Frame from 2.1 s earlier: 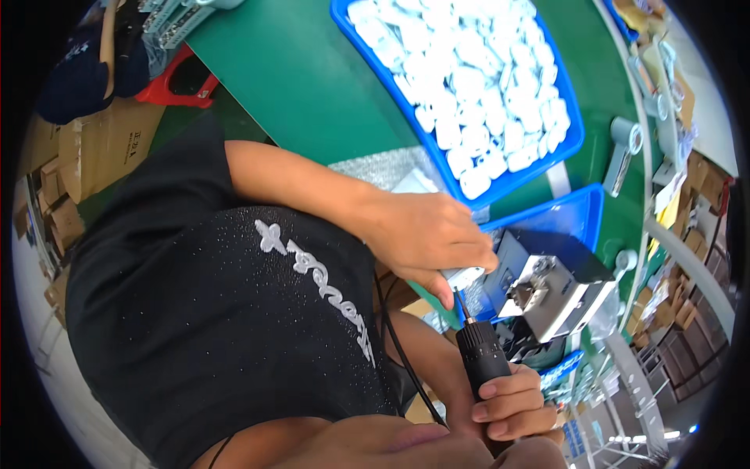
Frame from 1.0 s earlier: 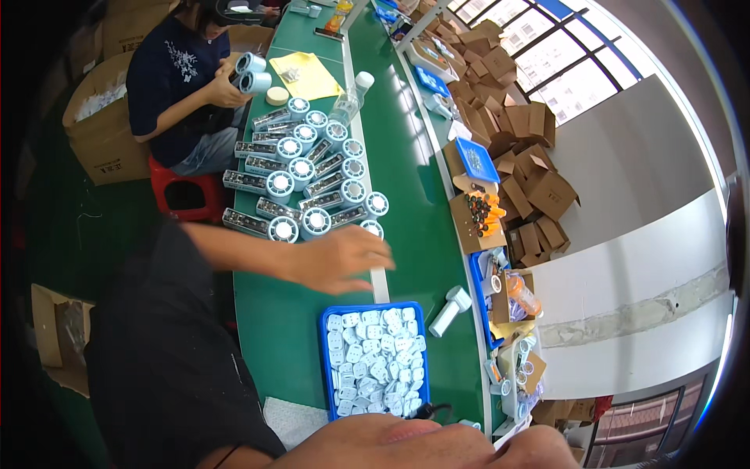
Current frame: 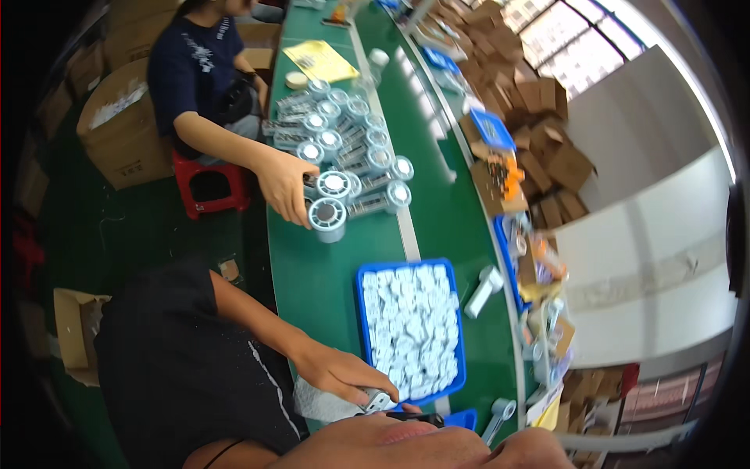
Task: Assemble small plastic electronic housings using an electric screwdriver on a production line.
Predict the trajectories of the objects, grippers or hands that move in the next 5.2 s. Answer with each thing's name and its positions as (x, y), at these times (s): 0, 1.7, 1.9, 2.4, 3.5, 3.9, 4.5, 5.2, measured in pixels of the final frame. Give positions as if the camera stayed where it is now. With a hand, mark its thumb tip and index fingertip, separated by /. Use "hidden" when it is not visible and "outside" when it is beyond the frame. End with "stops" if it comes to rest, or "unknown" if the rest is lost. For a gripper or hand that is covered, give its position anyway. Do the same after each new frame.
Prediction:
black electric screwdriver: (416, 419) outside outside outside outside outside outside (402, 467)
light blue handheld fan: (375, 402) (378, 433) (380, 436) (381, 437) (380, 425) (383, 431) (383, 428) hidden
left hand: (362, 407)/(392, 396) (369, 457)/(389, 441) (371, 459)/(391, 443) (370, 461)/(391, 444) (375, 443)/(386, 438) (380, 447)/(389, 440) (379, 452)/(386, 440) (481, 353)/(497, 337)
right hand: (371, 422)/(407, 410) outside outside outside outside outside outside (401, 447)/(423, 452)

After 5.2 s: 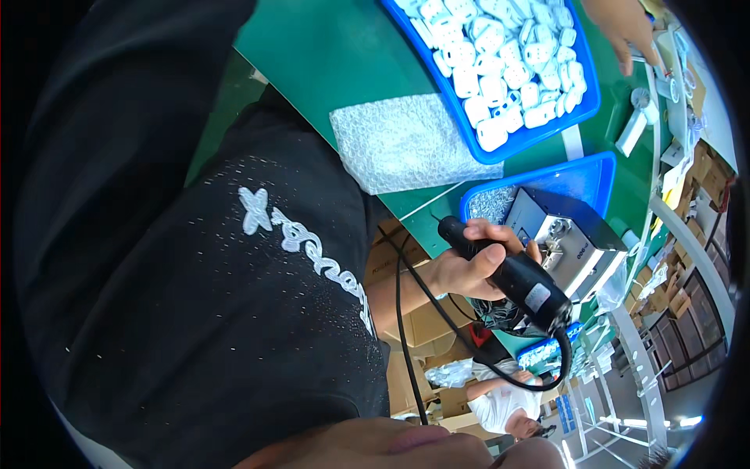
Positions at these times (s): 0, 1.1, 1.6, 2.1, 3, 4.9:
black electric screwdriver: (510, 272) (532, 135) (519, 187) (518, 238) (510, 350) (533, 322)
light blue handheld fan: hidden outside (286, 48) (445, 208) (438, 198) (435, 201)
small pale plastic end cap: hidden (473, 110) (459, 170) (458, 223) (472, 242) (467, 254)
left hand: (612, 62)/(629, 43) outside (297, 80)/(318, 19) (458, 259)/(475, 212) (476, 247)/(482, 227) (453, 288)/(482, 232)
right hand: (508, 238)/(544, 236) (485, 86)/(528, 93) (485, 159)/(518, 142) (477, 244)/(500, 210) (560, 446)/(586, 432) (582, 403)/(591, 383)

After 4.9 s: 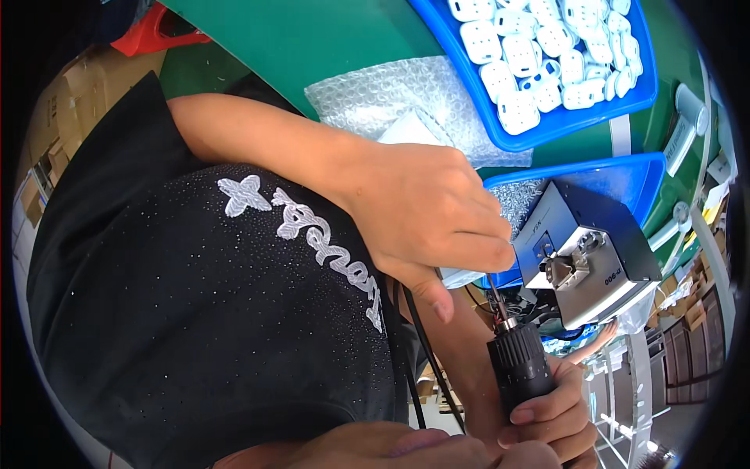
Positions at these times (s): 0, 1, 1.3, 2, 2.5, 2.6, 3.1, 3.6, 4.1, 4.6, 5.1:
black electric screwdriver: (523, 378) (562, 92) (597, 123) (613, 249) (553, 383) (553, 398) (490, 405) (494, 381) (581, 362) (527, 396) (516, 397)
light blue handheld fan: (434, 205) hidden (710, 119) stops
light blue handheld fan: hidden hidden hidden outside (450, 210) (452, 227) (452, 237) (456, 249) (459, 251) (463, 253) (431, 224)
small pale plastic end cap: hidden hidden hidden (530, 191) (473, 233) (470, 253) (472, 256) (475, 265) (479, 261) (479, 263) (446, 277)
right hand: outside (506, 96)/(574, 121) (548, 119)/(587, 131) (571, 203)/(634, 148) (529, 443)/(594, 359) (523, 452)/(591, 403) outside outside (579, 437)/(613, 361) outside outside

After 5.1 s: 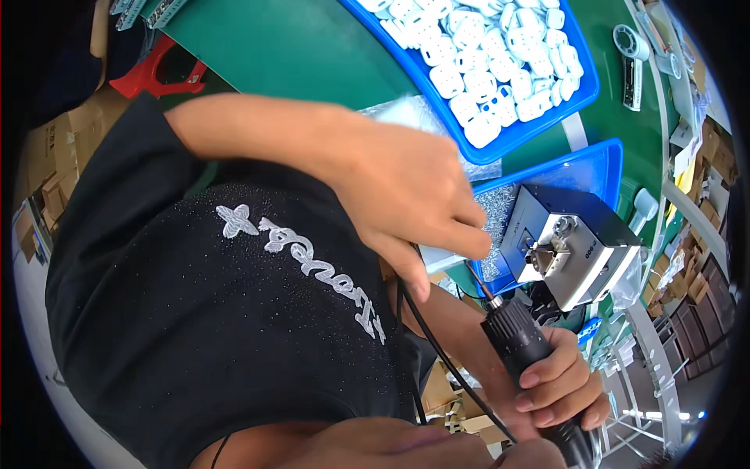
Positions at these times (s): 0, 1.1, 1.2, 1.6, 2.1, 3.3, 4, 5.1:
black electric screwdriver: (530, 363) (526, 117) (525, 115) (550, 236) (540, 320) (509, 384) (524, 360) (499, 359)
light blue handheld fan: (428, 205) (649, 173) stops
light blue handheld fan: hidden outside outside (336, 145) (445, 228) (461, 236) (469, 241) (454, 228)
small pale plastic end cap: hidden hidden hidden (491, 216) (455, 242) (478, 262) (481, 264) (484, 259)
left hand: (420, 293)/(476, 246) (189, 19)/outside (174, 32)/(162, 4) (333, 242)/(373, 114) (442, 268)/(480, 238) (446, 300)/(499, 253) (455, 299)/(502, 255) (451, 291)/(499, 251)
right hand: (556, 466)/(602, 423) (491, 134)/(533, 139) (496, 130)/(534, 132) (513, 197)/(561, 193) (532, 364)/(558, 279) outside (558, 468)/(585, 430) (528, 468)/(557, 453)

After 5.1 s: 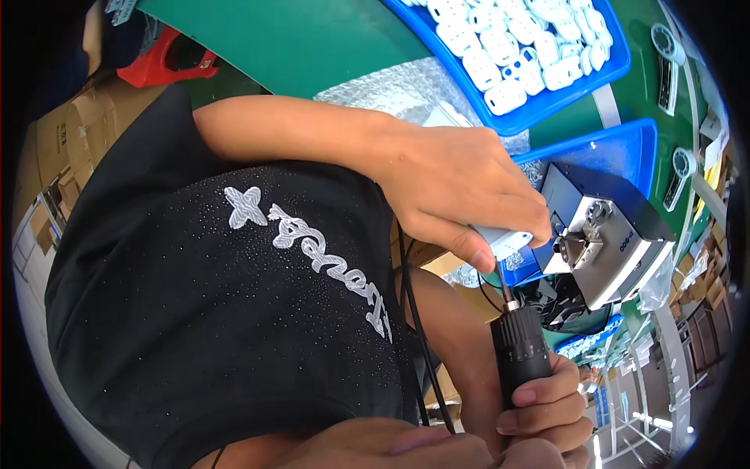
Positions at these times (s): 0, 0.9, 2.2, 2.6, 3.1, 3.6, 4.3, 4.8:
black electric screwdriver: (521, 363) (544, 85) (576, 249) (606, 347) (573, 355) (556, 354) (580, 377) (562, 369)
light blue handheld fan: (475, 205) hidden hidden hidden hidden hidden (679, 151) (679, 151)
light blue handheld fan: hidden hidden (493, 197) (495, 206) (494, 222) (491, 220) (492, 219) (455, 191)
small pale plastic end cap: hidden hidden (518, 216) (516, 227) (521, 233) (518, 233) (522, 232) (495, 263)
right hand: outside (503, 102)/(556, 109) (528, 231)/(568, 218) (606, 426)/(653, 336) outside/(651, 440) outside/(625, 457) outside (579, 448)/(610, 450)

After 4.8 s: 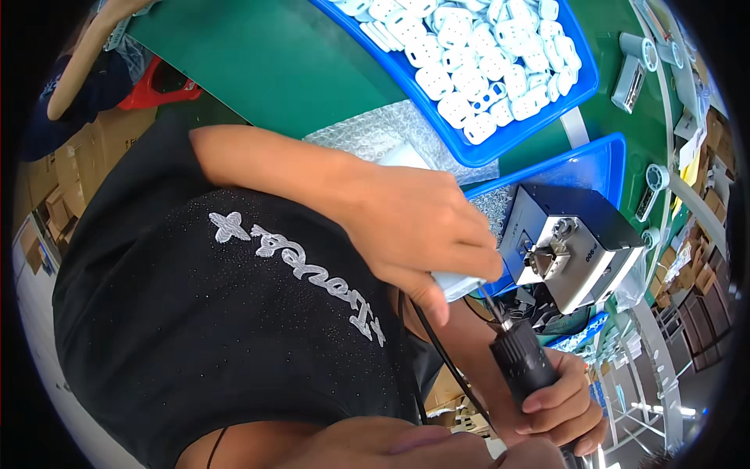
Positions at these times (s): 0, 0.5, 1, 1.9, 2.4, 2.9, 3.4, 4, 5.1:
black electric screwdriver: (530, 373) (589, 136) (570, 114) (558, 240) (530, 346) (501, 383) (493, 367) (578, 337) (567, 267)
light blue handheld fan: (430, 223) outside (632, 120) stops
light blue handheld fan: hidden hidden outside (339, 72) (439, 240) (427, 250) (424, 223) (431, 250) outside
small pale plastic end cap: hidden hidden hidden (454, 202) (457, 261) (443, 267) (455, 261) (448, 270) hidden
left hand: (428, 324)/(480, 271) (598, 59)/(619, 62) outside (341, 93)/(371, 22) (455, 273)/(468, 244) (452, 261)/(447, 245) (459, 275)/(452, 248) (461, 267)/(449, 245) (633, 134)/(622, 90)
right hand: (551, 440)/(583, 442) (545, 128)/(572, 144) (534, 125)/(572, 125) (494, 190)/(547, 167) (488, 302)/(550, 269) outside/(557, 447) outside/(565, 461) (606, 406)/(626, 329) (562, 211)/(584, 211)

